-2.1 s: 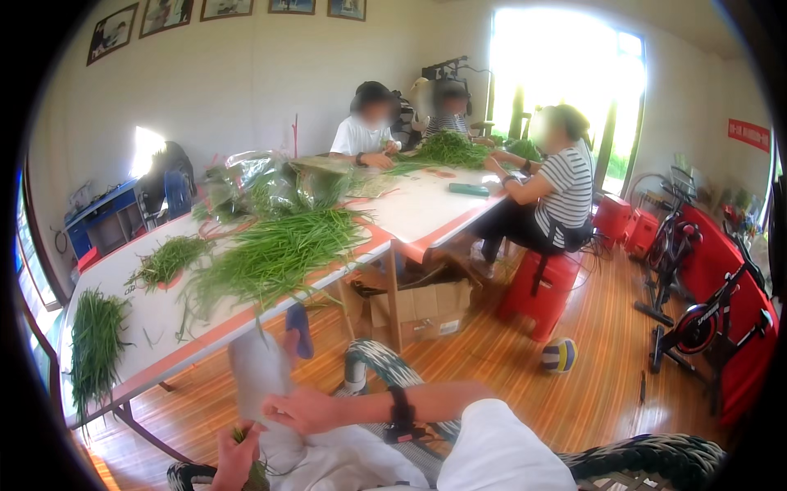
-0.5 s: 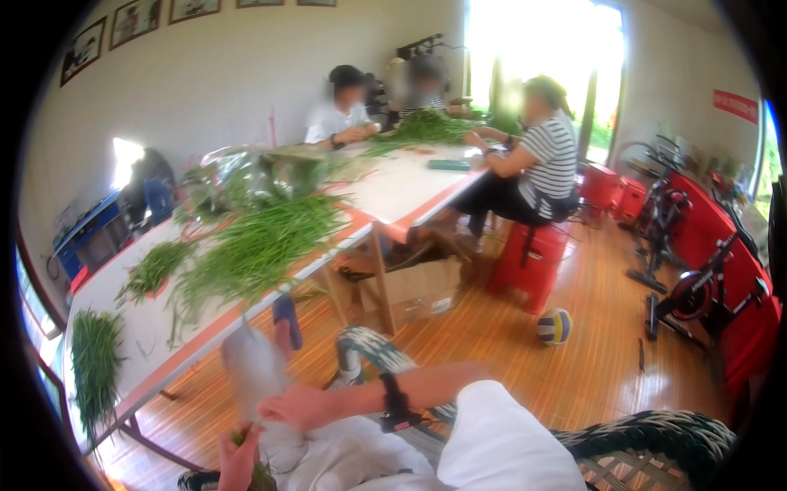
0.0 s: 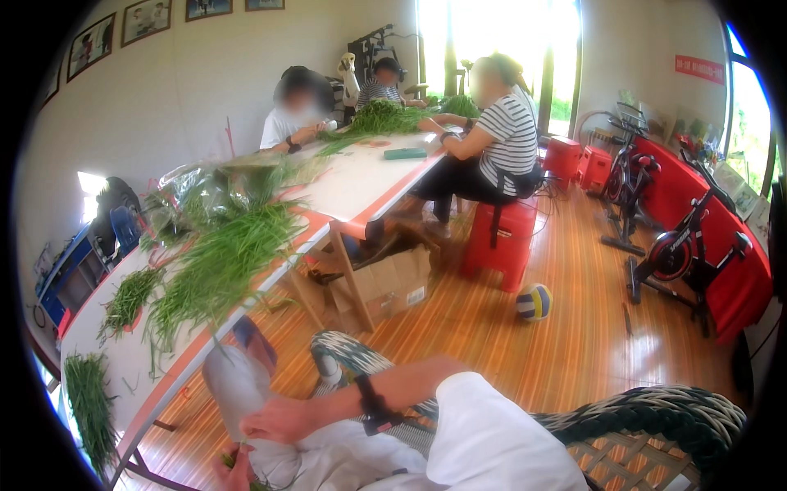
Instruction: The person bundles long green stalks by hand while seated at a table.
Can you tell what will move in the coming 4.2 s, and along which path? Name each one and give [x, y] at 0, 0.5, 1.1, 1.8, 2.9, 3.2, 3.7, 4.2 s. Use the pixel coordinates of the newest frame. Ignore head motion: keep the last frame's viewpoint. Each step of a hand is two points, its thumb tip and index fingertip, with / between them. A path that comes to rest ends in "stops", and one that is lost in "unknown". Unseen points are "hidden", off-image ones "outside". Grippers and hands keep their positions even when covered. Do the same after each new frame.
small bunch of green stalks: [239, 470] [243, 474] [241, 459] [241, 458] [243, 455] [245, 455] [247, 456] [254, 457]
left hand: [239, 449]/[248, 455] [241, 450]/[249, 455] [252, 449]/[260, 451] [254, 449]/[261, 449] [252, 445]/[262, 446] [256, 445]/[264, 446] [259, 447]/[268, 449] [265, 448]/[273, 448]
right hand: [256, 440]/[252, 431] [255, 441]/[251, 436] [265, 436]/[257, 429] [264, 431]/[254, 424] stops

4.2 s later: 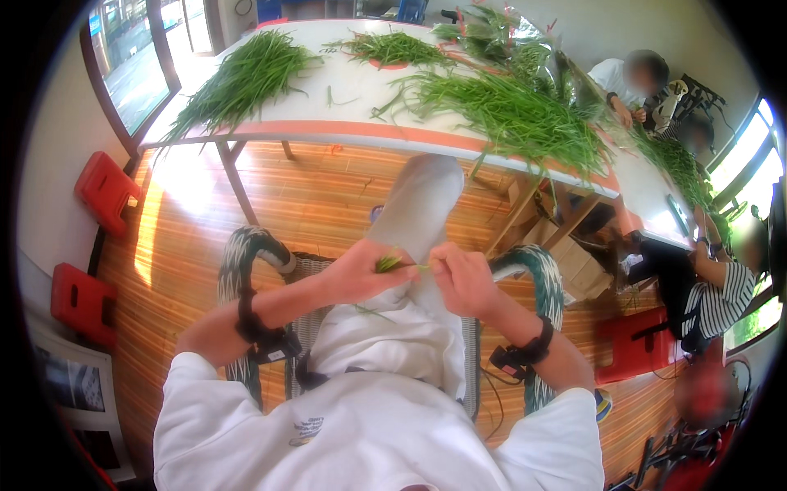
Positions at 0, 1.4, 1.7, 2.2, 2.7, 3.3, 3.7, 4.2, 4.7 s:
small bunch of green stalks: [387, 265] [390, 269] [391, 270] [392, 263] [395, 264] [398, 261] [396, 259] [396, 263] [402, 288]
left hand: [411, 272]/[413, 278] [413, 280]/[415, 278] [413, 281]/[414, 280] [409, 274]/[411, 274] [410, 275]/[412, 273] [412, 273]/[411, 271] [413, 270]/[413, 272] [412, 272]/[415, 273] [395, 289]/[417, 281]
right hand: [434, 264]/[435, 259] [433, 264]/[443, 271] [432, 263]/[444, 280] [442, 248]/[444, 279] [435, 251]/[440, 276] [435, 254]/[434, 267] [439, 259]/[437, 261] [439, 263]/[437, 257] [436, 279]/[429, 274]

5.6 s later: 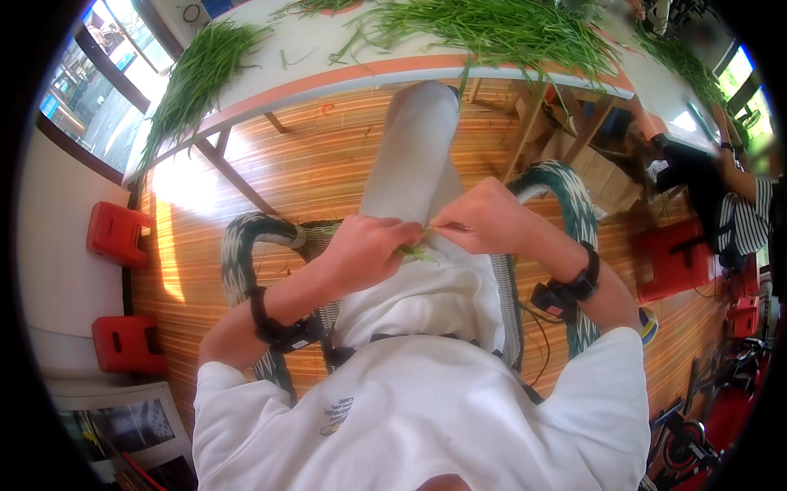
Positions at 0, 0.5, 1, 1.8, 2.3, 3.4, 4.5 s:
small bunch of green stalks: [409, 250] [405, 240] [385, 246] [378, 229] [379, 229] [382, 227] [388, 222]
left hand: [400, 246]/[416, 232] [411, 245]/[422, 233] [423, 230]/[431, 249] [416, 227]/[421, 245] [416, 230]/[420, 250] unknown
right hand: [446, 230]/[440, 226] [446, 228]/[455, 226] [452, 224]/[448, 214] [449, 225]/[439, 211] [448, 225]/[447, 212] [452, 224]/[451, 213] [454, 220]/[453, 209]

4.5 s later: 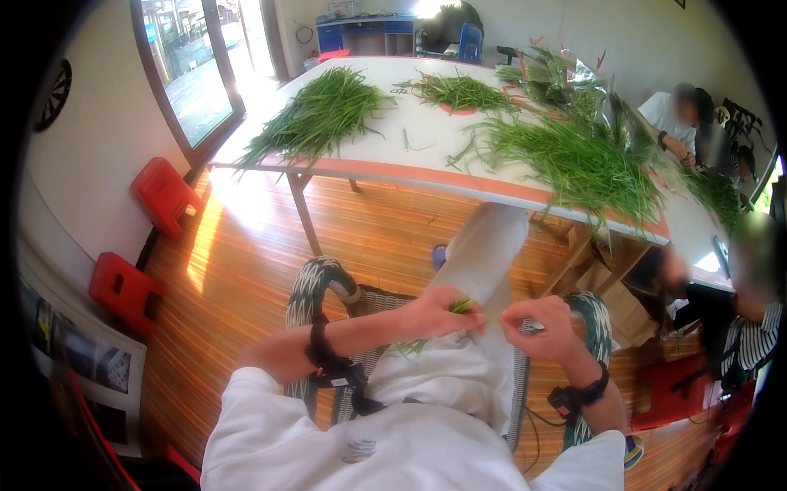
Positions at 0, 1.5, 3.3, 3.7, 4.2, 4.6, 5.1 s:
right hand: [506, 323]/[509, 314] [497, 315]/[494, 304] [498, 314]/[493, 308] [490, 311]/[489, 300] [488, 314]/[485, 306] [486, 321]/[487, 318] [485, 334]/[495, 333]

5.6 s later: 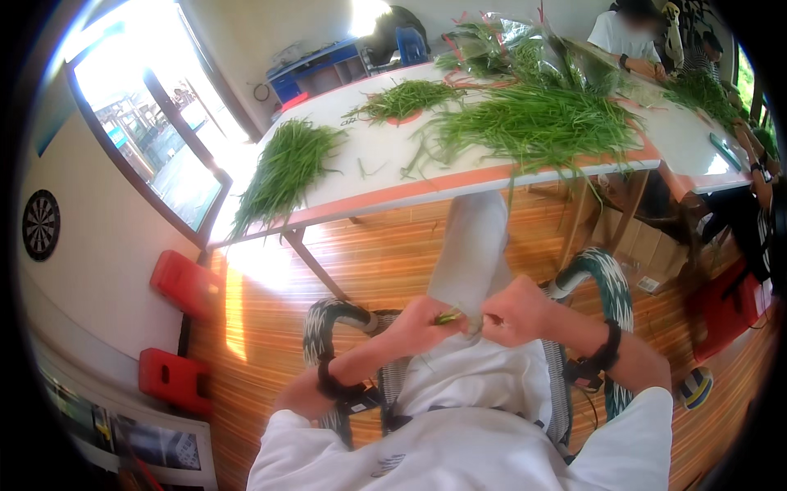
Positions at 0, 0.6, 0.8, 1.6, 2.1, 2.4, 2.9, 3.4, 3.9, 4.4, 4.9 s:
small bunch of green stalks: [444, 319] [408, 304] [406, 302] [407, 299] [407, 300] [408, 300] [409, 300] [412, 299] [415, 302] [419, 302] [427, 306]
left hand: [461, 324]/[462, 329] [434, 283]/[440, 296] [433, 278]/[442, 295] [431, 278]/[428, 294] [431, 276]/[419, 294] [434, 277]/[420, 301] [435, 275]/[423, 306] [438, 282]/[424, 309] [444, 289]/[428, 313] [444, 292]/[427, 313] [451, 299]/[451, 313]
right hand: [491, 322]/[500, 321] [507, 273]/[503, 270] [507, 271]/[500, 263] [503, 270]/[496, 261] [505, 269]/[499, 261] [515, 266]/[505, 255] [515, 261]/[523, 264] [518, 273]/[528, 273] [516, 269]/[525, 269] [591, 232]/[592, 233] [502, 286]/[498, 266]

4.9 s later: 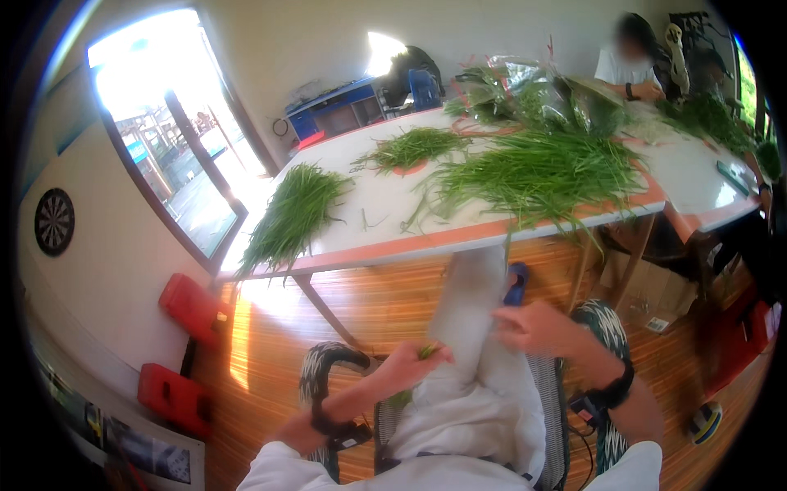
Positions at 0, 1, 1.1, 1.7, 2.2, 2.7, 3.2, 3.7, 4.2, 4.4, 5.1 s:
small bunch of green stalks: [423, 356] hidden hidden [482, 359] [458, 372] [452, 365] [447, 376] [423, 366] [420, 346] [425, 345] [410, 311]
left hand: [447, 350]/[447, 363] [485, 364]/[487, 356] [486, 362]/[487, 351] [493, 361]/[488, 355] [472, 379]/[467, 373] [461, 371]/[465, 371] [459, 382]/[462, 375] [452, 344]/[452, 372] [442, 336]/[446, 369] [445, 337]/[448, 369] [418, 297]/[445, 321]
right hand: [498, 339]/[497, 318] [486, 356]/[485, 349] [486, 363]/[485, 352] [486, 358]/[483, 350] [487, 374]/[473, 369] [472, 367]/[464, 351] [466, 378]/[455, 366] [516, 186]/[508, 174] [508, 149]/[503, 147] [511, 129]/[509, 126] [477, 55]/[473, 48]

